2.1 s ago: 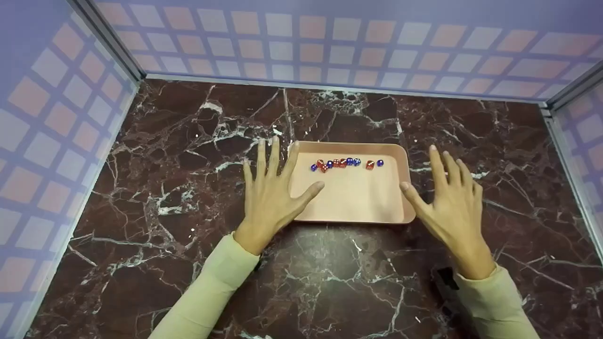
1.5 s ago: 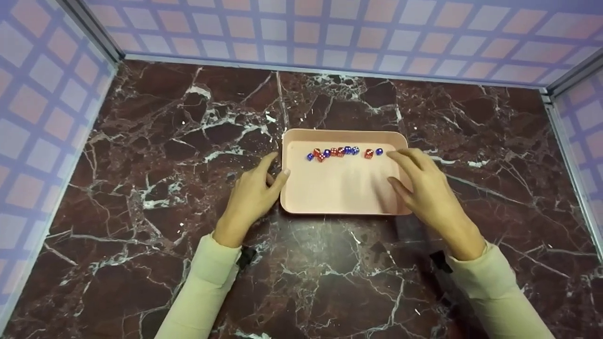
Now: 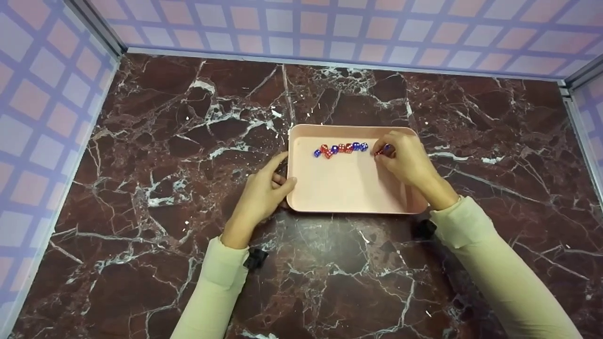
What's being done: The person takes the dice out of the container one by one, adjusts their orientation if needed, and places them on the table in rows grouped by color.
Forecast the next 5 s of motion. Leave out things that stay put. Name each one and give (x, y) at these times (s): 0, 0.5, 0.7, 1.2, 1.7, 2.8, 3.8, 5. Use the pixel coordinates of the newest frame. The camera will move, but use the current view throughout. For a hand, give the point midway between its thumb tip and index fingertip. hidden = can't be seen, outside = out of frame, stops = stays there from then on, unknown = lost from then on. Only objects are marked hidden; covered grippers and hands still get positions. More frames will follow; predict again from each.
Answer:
red translucent die: (379, 151) (373, 157) (370, 163) hidden hidden hidden (366, 175) (354, 191)
left hand: (289, 162) (288, 164) (287, 165) (288, 166) (287, 165) (288, 165) (288, 177) (288, 177)
right hand: (374, 151) (370, 155) (367, 160) (370, 164) (371, 164) (369, 172) (357, 169) (347, 186)

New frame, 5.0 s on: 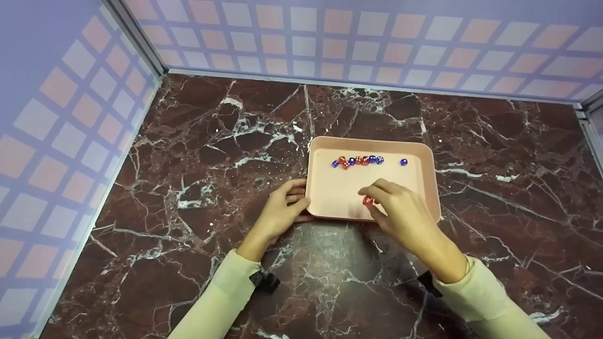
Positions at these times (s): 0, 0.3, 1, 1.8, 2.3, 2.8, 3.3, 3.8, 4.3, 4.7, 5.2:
red translucent die: (368, 201) (362, 206) (353, 215) hidden hidden hidden (326, 229) stops
right hand: (362, 195) (354, 200) (346, 211) (323, 220) (319, 223) (318, 224) (321, 226) (346, 206) (357, 191) (364, 176) (367, 156)

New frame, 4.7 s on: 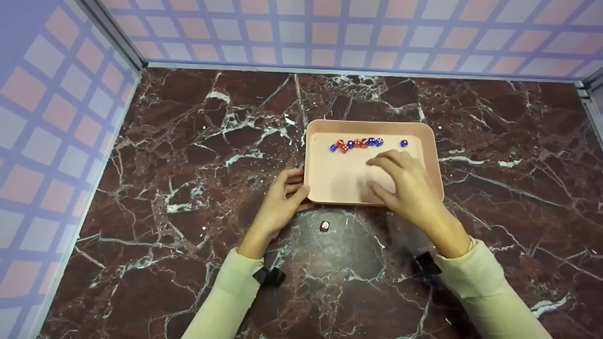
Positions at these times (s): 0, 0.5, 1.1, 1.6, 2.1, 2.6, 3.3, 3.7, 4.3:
red translucent die: (365, 143) (365, 143) (365, 143) (361, 145) (362, 148) (366, 157) (371, 164) (373, 165) (377, 173)
right hand: (363, 169) (365, 148) (360, 148) (360, 144) (360, 150) (359, 155) (371, 164) (370, 164) (371, 172)

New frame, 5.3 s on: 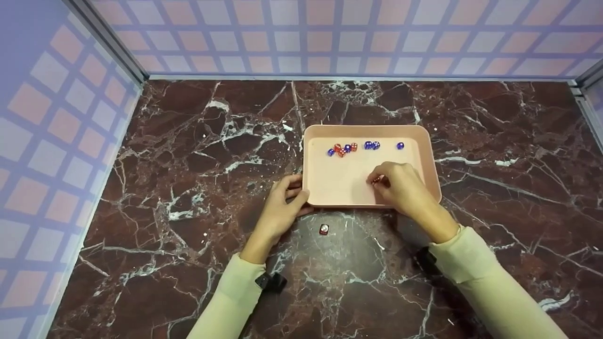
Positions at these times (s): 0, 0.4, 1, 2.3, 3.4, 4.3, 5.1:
red translucent die: (375, 179) (373, 176) (357, 203) (349, 228) stops
right hand: (370, 179) (366, 177) (353, 201) (345, 225) (340, 220) (350, 191) (358, 160)

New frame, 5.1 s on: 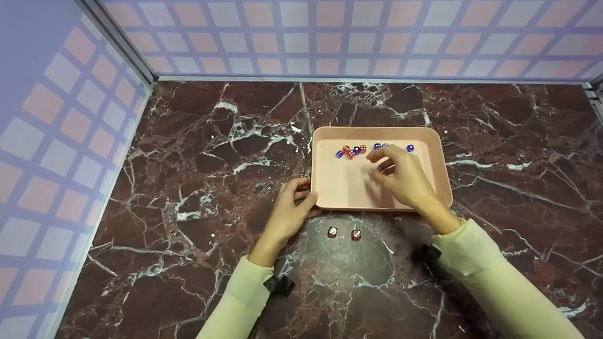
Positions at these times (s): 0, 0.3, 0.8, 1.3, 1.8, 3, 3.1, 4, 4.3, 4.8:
red translucent die: (363, 149) (363, 149) (363, 149) (363, 149) (365, 157) (368, 168) (368, 169) (366, 174) (368, 175) (365, 179)
right hand: (367, 162) (367, 155) (364, 149) (361, 147) (361, 155) (361, 163) (361, 164) (360, 173) (359, 174) (355, 180)

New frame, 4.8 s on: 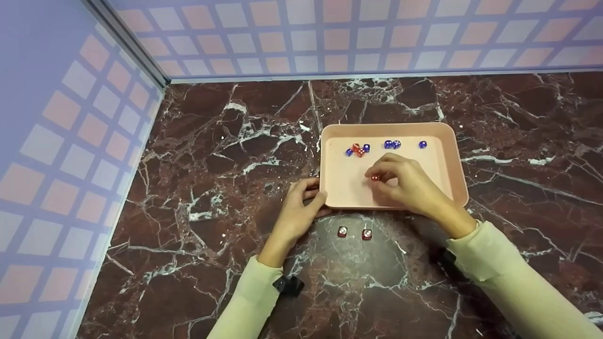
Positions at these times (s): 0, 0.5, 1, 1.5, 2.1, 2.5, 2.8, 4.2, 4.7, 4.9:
red translucent die: (375, 177) (375, 181) (378, 185) (382, 196) (386, 212) (385, 225) (386, 228) (385, 235) stops
right hand: (365, 178) (366, 182) (370, 183) (374, 193) (375, 212) (377, 223) (379, 225) stops

